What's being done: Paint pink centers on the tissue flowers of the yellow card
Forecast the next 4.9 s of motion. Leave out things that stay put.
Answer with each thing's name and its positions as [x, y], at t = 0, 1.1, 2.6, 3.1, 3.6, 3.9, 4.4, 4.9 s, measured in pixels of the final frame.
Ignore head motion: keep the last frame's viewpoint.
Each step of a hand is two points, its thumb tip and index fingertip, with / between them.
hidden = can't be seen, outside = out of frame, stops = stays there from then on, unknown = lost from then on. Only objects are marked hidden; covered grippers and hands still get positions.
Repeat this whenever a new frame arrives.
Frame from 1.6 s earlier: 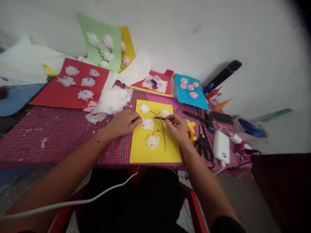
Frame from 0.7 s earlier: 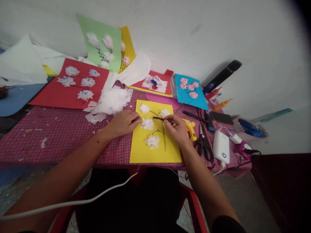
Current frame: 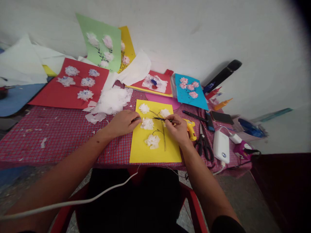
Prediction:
black pen: [163, 119] [167, 118] [182, 111] [168, 109] [162, 112] stops
right hand: [167, 121]/[166, 122] [170, 119]/[169, 119] [183, 114]/[183, 113] [170, 107]/[171, 108] [164, 113]/[162, 114] stops

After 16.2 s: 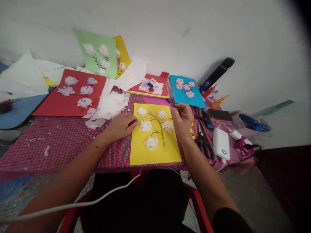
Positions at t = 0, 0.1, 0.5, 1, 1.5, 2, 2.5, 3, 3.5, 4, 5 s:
black pen: [175, 106] [179, 105] [173, 128] [171, 130] [173, 132] [175, 141] [171, 133] [170, 132] [174, 140] [173, 137] [175, 135]
right hand: [175, 108]/[176, 107] [181, 110]/[181, 107] [175, 132]/[174, 129] [174, 132]/[175, 132] [174, 133]/[175, 133] [179, 143]/[178, 143] [174, 136]/[173, 134] [172, 138]/[170, 135] [178, 137]/[176, 139] [176, 136]/[175, 137] [174, 138]/[174, 135]

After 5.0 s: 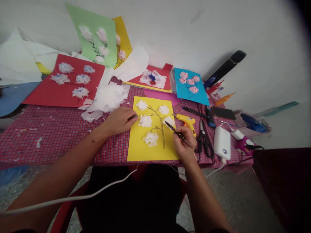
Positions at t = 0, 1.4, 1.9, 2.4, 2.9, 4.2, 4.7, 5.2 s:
black pen: [176, 132] [174, 132] [174, 131] [174, 131] [173, 127] [176, 127] [177, 94] [171, 105]
left hand: [137, 119]/[136, 120] [137, 119]/[136, 119] [138, 117]/[136, 118] [138, 117]/[136, 119] [137, 118]/[136, 118] [135, 117]/[135, 116] [149, 102]/[149, 101] [146, 109]/[146, 109]
right hand: [175, 135]/[175, 132] [175, 132]/[174, 132] [174, 132]/[174, 132] [174, 132]/[174, 131] [175, 132]/[174, 130] [176, 129]/[175, 128] [180, 98]/[177, 95] [171, 105]/[175, 106]

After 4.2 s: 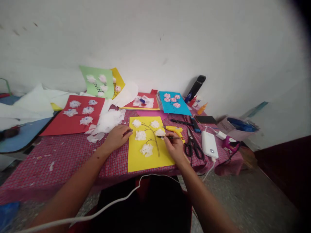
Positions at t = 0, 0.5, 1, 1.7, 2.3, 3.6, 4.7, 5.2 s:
black pen: [166, 137] [160, 111] [158, 119] [155, 122] [155, 123] [151, 121] [175, 121] [175, 121]
left hand: [132, 133]/[132, 132] [141, 120]/[141, 119] [140, 126]/[140, 126] [140, 126]/[140, 126] [140, 126]/[140, 125] [140, 124]/[141, 123] [128, 115]/[127, 113] [125, 111]/[125, 113]
right hand: [165, 137]/[165, 137] [161, 114]/[159, 112] [157, 119]/[160, 120] [156, 119]/[158, 120] [155, 122]/[156, 123] [154, 118]/[154, 121] [184, 122]/[184, 120] [180, 127]/[180, 123]

